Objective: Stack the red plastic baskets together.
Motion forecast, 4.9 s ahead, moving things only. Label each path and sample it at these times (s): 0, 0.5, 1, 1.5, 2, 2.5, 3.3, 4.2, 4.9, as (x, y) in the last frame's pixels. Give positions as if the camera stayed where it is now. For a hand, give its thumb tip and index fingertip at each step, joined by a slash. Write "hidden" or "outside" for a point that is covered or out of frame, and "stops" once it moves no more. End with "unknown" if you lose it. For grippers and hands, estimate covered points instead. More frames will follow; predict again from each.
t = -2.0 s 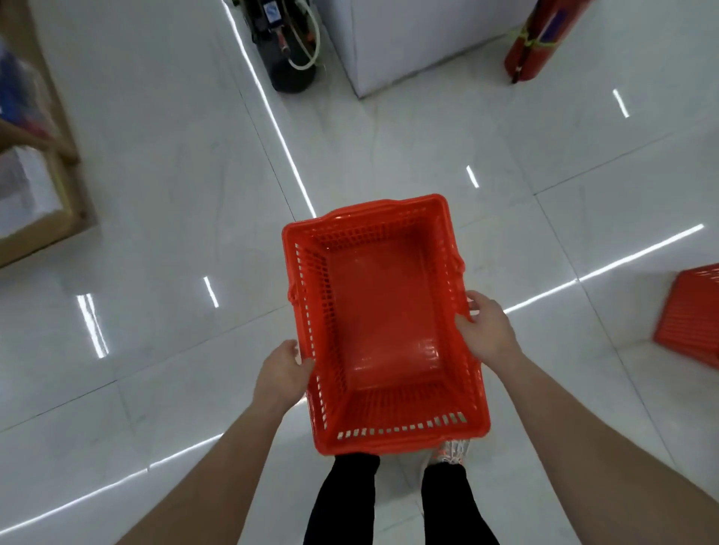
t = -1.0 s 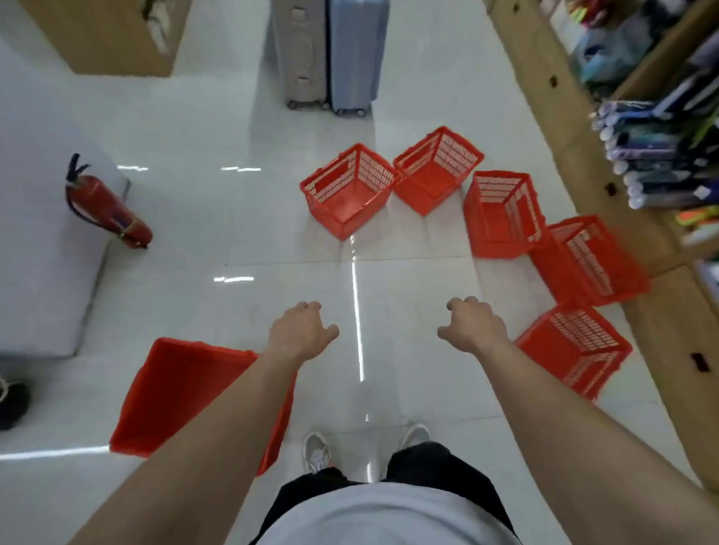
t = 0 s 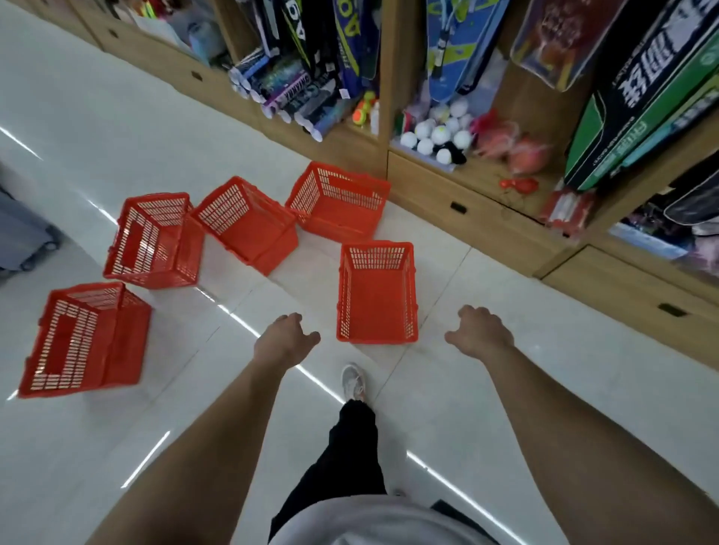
red plastic basket: (377, 292) (377, 292) (378, 285) (377, 280) (313, 257) (186, 480) outside outside outside
left hand: (317, 332)/(297, 315) (341, 259)/(327, 256) (356, 283)/(343, 287) (341, 285)/(335, 289) (260, 292)/(253, 297) outside outside outside outside
right hand: (445, 333)/(462, 316) (418, 269)/(430, 262) (410, 291)/(419, 286) (409, 273)/(408, 270) (361, 233)/(357, 230) (220, 364)/(206, 371) outside outside outside

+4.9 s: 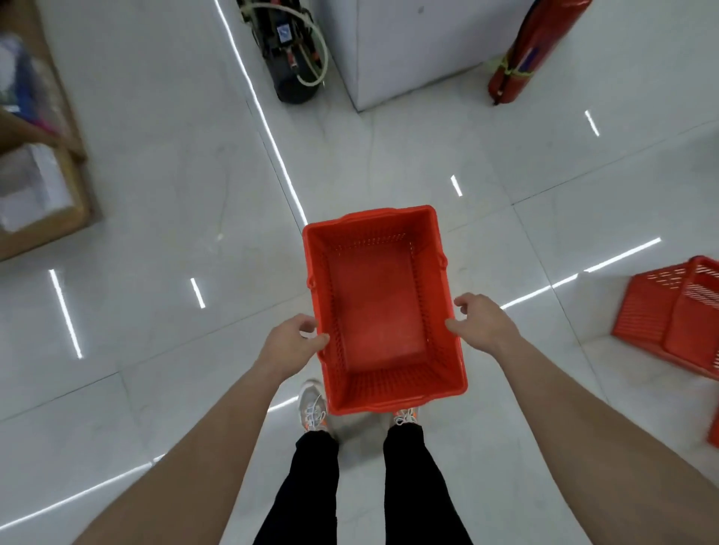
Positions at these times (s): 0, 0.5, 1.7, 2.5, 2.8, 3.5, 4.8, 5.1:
red plastic basket: (383, 309) (398, 325) stops
left hand: (326, 335)/(318, 325) (422, 471)/(414, 407) outside outside outside outside outside outside
right hand: (448, 322)/(456, 304) outside/(601, 525) outside outside outside outside outside outside

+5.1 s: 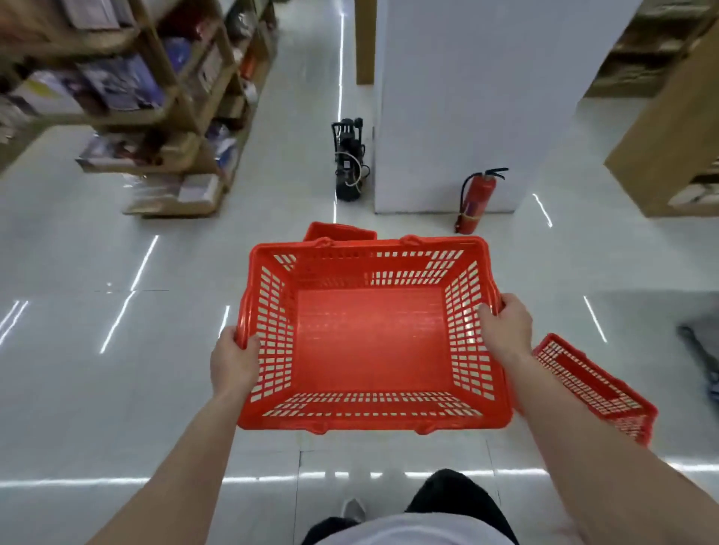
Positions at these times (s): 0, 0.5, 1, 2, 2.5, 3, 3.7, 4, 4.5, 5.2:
red plastic basket: (373, 335) (341, 270) (336, 260) (336, 274) (327, 272) stops
left hand: (254, 333)/(249, 332) (251, 279)/(245, 285) (298, 277)/(293, 285) (309, 278)/(305, 291) (296, 263)/(278, 279) (247, 434)/(222, 478) outside outside outside outside
right hand: (483, 308)/(485, 306) (392, 196)/(393, 195) (348, 180)/(348, 182) (339, 209)/(336, 200) (322, 220)/(318, 211) (239, 364)/(216, 357) outside outside outside outside

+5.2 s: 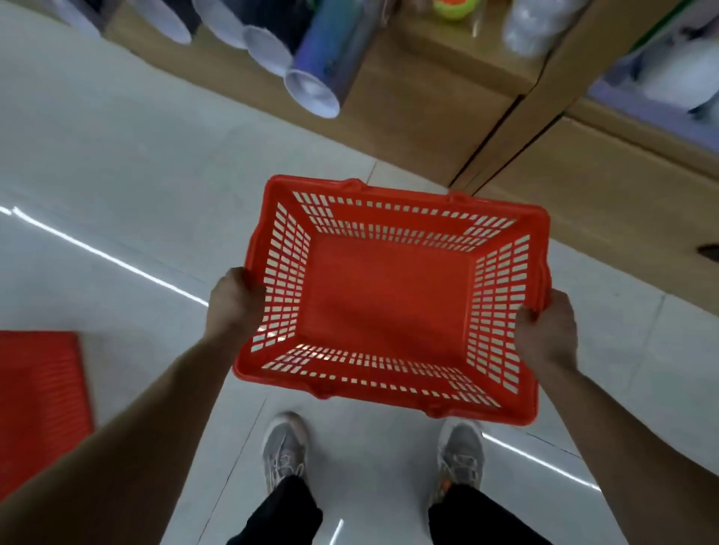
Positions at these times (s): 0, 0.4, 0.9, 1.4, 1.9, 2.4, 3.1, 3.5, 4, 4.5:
red plastic basket: (391, 299) (265, 468) hidden hidden hidden hidden hidden hidden hidden hidden
left hand: (272, 271)/(261, 278) outside unknown
right hand: (523, 307)/(534, 296) (606, 399)/(586, 331) unknown

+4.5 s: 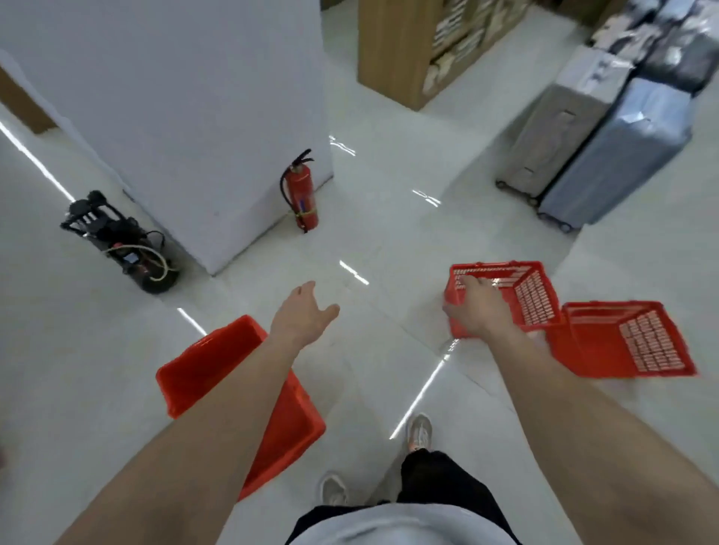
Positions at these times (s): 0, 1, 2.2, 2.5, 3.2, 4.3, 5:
red plastic basket: (506, 298) (506, 298) (508, 286) (519, 257) (454, 303) (213, 365) (215, 386)
left hand: (335, 304)/(308, 280) (546, 249)/(518, 237) (470, 284)/(457, 282) (469, 275)/(459, 268) (424, 419)/(408, 424) (231, 449)/(226, 477) (229, 432)/(226, 459)
right hand: (444, 306)/(462, 284) (651, 280)/(664, 280) (559, 282)/(557, 274) (573, 237)/(563, 223) (461, 212)/(440, 200) (179, 297)/(162, 290) (196, 327)/(186, 319)

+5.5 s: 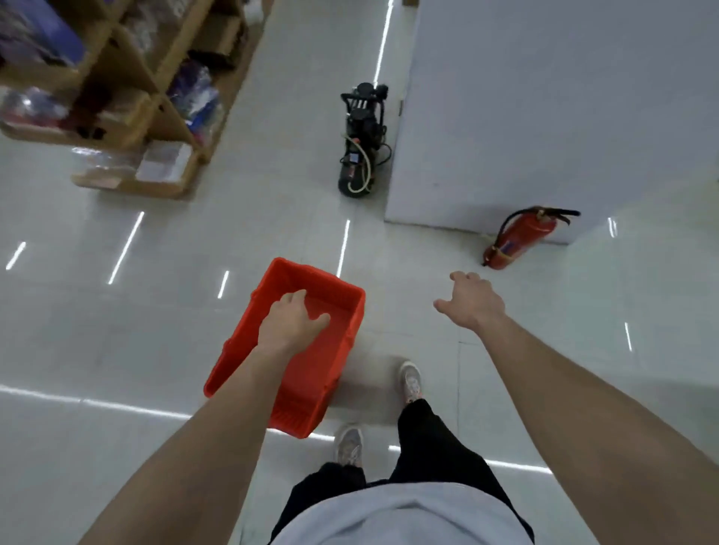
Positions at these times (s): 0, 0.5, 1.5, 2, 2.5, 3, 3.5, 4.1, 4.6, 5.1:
red plastic basket: outside outside outside outside outside outside outside outside (292, 404) (277, 332)
left hand: (327, 314)/(300, 290) (561, 439)/(558, 386) outside outside outside outside outside outside (187, 409)/(191, 389) (202, 309)/(207, 297)
right hand: (435, 302)/(454, 277) outside outside outside outside outside outside outside (380, 380)/(374, 352) (338, 348)/(337, 326)

